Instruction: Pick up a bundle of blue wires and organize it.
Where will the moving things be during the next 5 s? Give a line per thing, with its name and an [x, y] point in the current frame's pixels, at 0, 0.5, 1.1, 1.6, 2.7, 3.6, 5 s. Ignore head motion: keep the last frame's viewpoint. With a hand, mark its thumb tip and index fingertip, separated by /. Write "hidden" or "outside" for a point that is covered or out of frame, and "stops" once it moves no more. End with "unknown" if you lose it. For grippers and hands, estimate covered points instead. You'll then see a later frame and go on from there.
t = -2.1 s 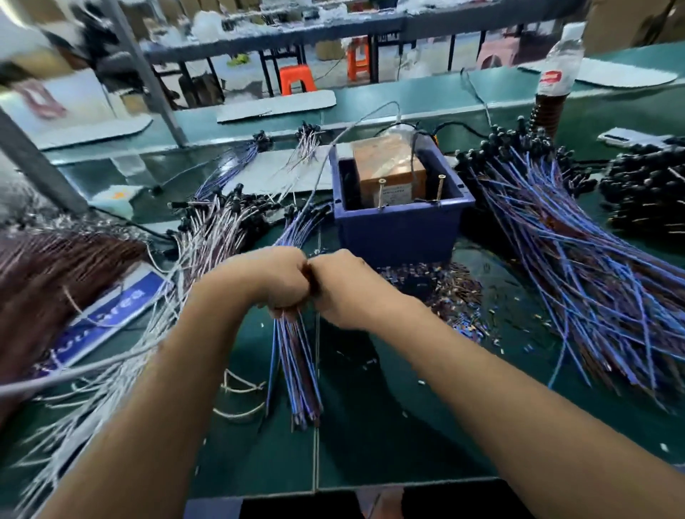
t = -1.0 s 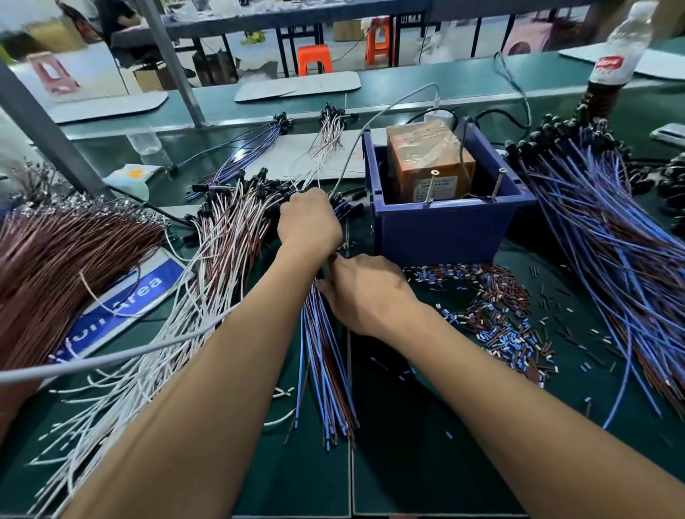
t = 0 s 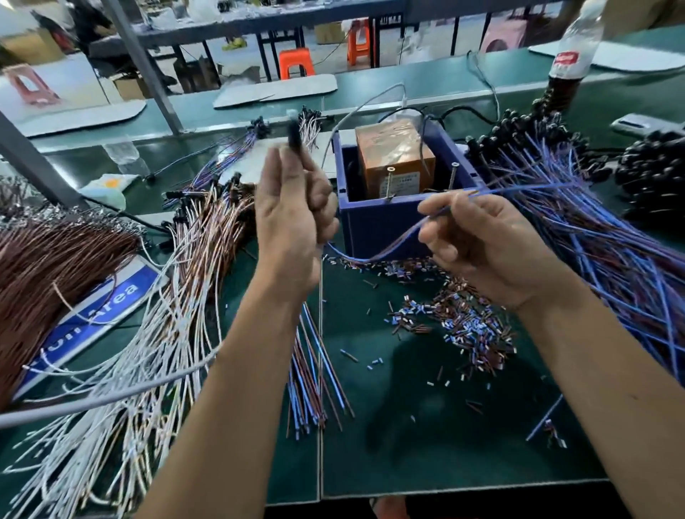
blue and brown wire with black lamp: [366, 260] [398, 219] [381, 284] [386, 287] [413, 299] [413, 302] [595, 184]
left hand: [289, 152]/[311, 166] [427, 227]/[420, 219] [422, 243]/[416, 251] [426, 249]/[419, 256] [369, 209]/[373, 211] [375, 212]/[382, 214] [573, 137]/[633, 156]
right hand: [452, 203]/[422, 213] [396, 272]/[394, 298] [437, 218]/[428, 230] [465, 201]/[452, 212] [483, 193]/[477, 194] [476, 191]/[468, 193] outside

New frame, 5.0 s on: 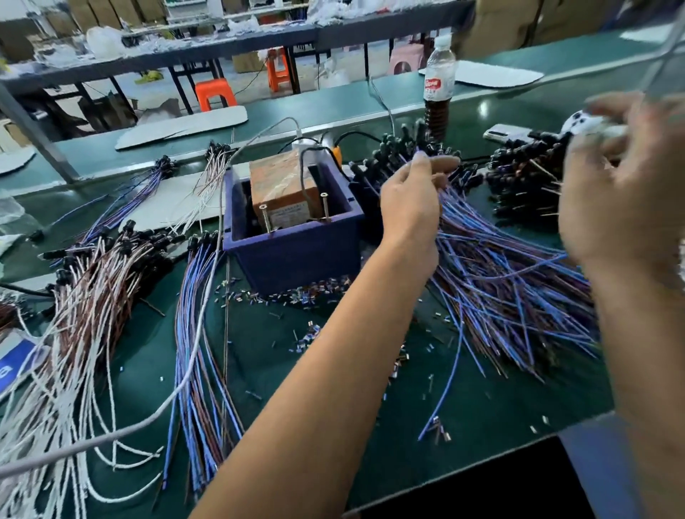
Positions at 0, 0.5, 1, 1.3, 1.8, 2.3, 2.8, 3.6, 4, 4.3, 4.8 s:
blue and brown wire with black lamp: [441, 198] [471, 169] [458, 223] hidden hidden hidden hidden hidden hidden hidden hidden
blue and brown wire with black lamp: hidden hidden hidden hidden hidden hidden [187, 304] [222, 296] [241, 247] [272, 262] [256, 310]
left hand: [417, 160]/[461, 173] [401, 122]/[421, 141] [428, 189]/[438, 207] [346, 333]/[348, 350] [184, 285]/[194, 284] [205, 280]/[195, 282] [176, 263]/[183, 256] [150, 191]/[183, 222] [286, 246]/[266, 258] [293, 258]/[287, 254] [288, 268]/[294, 277]
right hand: [591, 131]/[584, 114] [506, 184]/[499, 198] [480, 220]/[486, 216] [346, 265]/[353, 269] [201, 329]/[213, 327] [202, 323]/[220, 318] [182, 320]/[204, 322] [265, 260]/[244, 270] [283, 269]/[281, 297] [275, 295]/[276, 325] [315, 236]/[305, 250]

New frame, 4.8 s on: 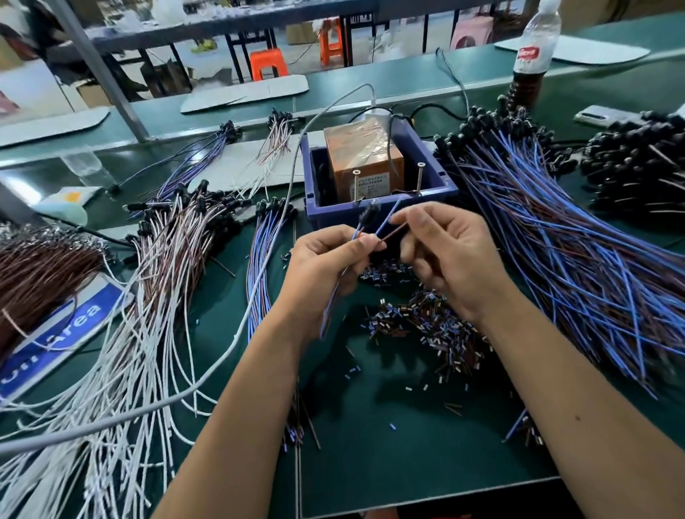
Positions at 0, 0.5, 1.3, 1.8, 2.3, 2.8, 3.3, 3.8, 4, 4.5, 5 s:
blue and brown wire with black lamp: [338, 280] [333, 286] [370, 307] [366, 310] [363, 312] [363, 309] [500, 249] [598, 164] [622, 127] [560, 196] hidden
left hand: [375, 241]/[381, 251] [370, 245]/[376, 255] [345, 221]/[343, 217] [337, 220]/[344, 211] [330, 219]/[343, 211] [321, 220]/[337, 212] [432, 160]/[453, 164] [579, 98]/[619, 85] [558, 78]/[587, 72] [510, 139]/[499, 145] [518, 253]/[533, 266]
right hand: [412, 208]/[395, 223] [427, 206]/[414, 222] [423, 206]/[423, 206] [434, 201]/[428, 211] [432, 201]/[427, 211] [434, 201]/[428, 214] [577, 174]/[573, 183] [612, 185]/[596, 176] outside [571, 246]/[613, 211] [547, 213]/[554, 220]

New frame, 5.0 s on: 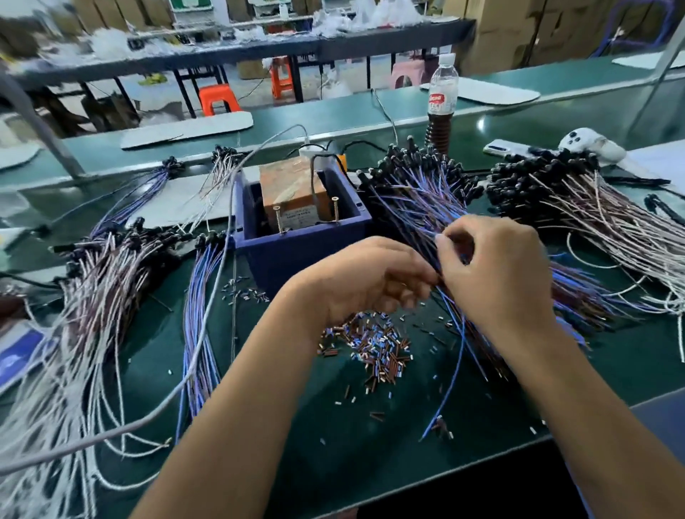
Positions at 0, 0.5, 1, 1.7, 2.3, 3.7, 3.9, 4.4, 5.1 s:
blue and brown wire with black lamp: hidden hidden hidden hidden [200, 301] [308, 263] [302, 276] [309, 284] [304, 273]
left hand: [421, 270]/[432, 281] [162, 299]/[173, 306] [210, 273]/[200, 265] [191, 268]/[186, 261] [175, 209]/[163, 219] [343, 295]/[320, 281] [325, 292]/[317, 289] [337, 283]/[330, 293] [311, 284]/[321, 290]
right hand: [440, 235]/[448, 240] [180, 329]/[213, 330] [205, 326]/[216, 325] [188, 314]/[215, 314] [194, 286]/[187, 321] [321, 241]/[322, 268] [321, 242]/[318, 266] [323, 241]/[312, 257] [329, 244]/[323, 258]

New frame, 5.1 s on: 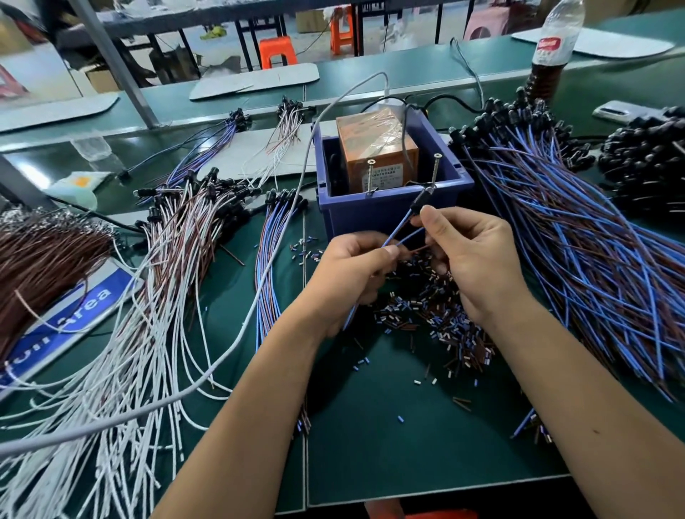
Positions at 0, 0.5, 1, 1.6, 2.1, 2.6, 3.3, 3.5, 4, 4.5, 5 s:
blue and brown wire with black lamp: [390, 240] [376, 229] [352, 210] [361, 285] [370, 296] [368, 298] [391, 297] [499, 255] [641, 181] [583, 204] hidden
left hand: [393, 253]/[405, 260] [377, 235]/[390, 250] [365, 214]/[380, 223] [340, 203]/[336, 192] [349, 209]/[354, 213] [349, 211]/[356, 217] [361, 206]/[371, 218] [470, 186]/[481, 200] [609, 88]/[662, 80] [560, 154]/[533, 156] [469, 244]/[477, 262]
right hand: [425, 209]/[414, 224] [450, 193]/[428, 222] [441, 201]/[429, 207] [446, 200]/[446, 196] [441, 202]/[434, 220] [438, 204]/[430, 222] [455, 201]/[446, 222] [551, 182]/[545, 190] [676, 188]/[684, 153] [624, 227]/[620, 224] [495, 257]/[491, 253]

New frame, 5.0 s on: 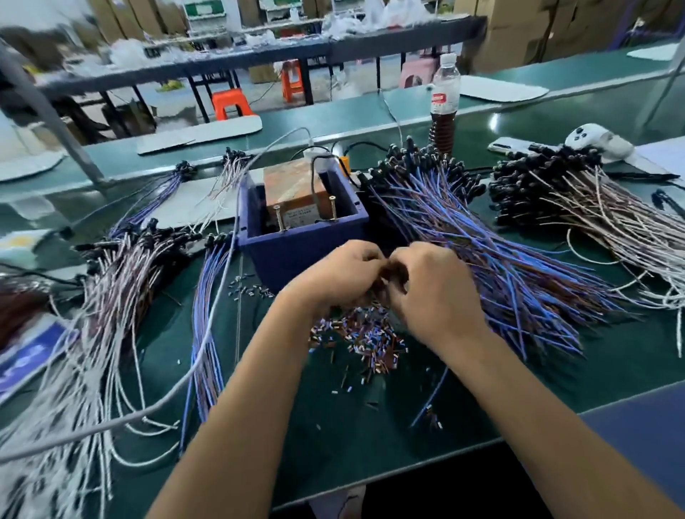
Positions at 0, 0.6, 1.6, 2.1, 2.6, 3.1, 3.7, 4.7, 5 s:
blue and brown wire with black lamp: hidden hidden hidden [203, 298] [186, 273] [249, 261] [298, 246] [282, 307] [267, 308]
left hand: [376, 267]/[382, 281] [185, 274]/[193, 270] [209, 274]/[208, 272] [196, 245]/[204, 244] [103, 174]/[127, 172] [191, 186]/[207, 199] [319, 256]/[282, 265] [307, 265]/[305, 273] [294, 262]/[292, 269]
right hand: [392, 275]/[390, 272] [194, 316]/[214, 307] [193, 308]/[213, 321] [195, 304]/[217, 324] [196, 299]/[184, 311] [306, 235]/[282, 237] [321, 237]/[293, 245] [327, 242]/[316, 250] [344, 232]/[333, 238]

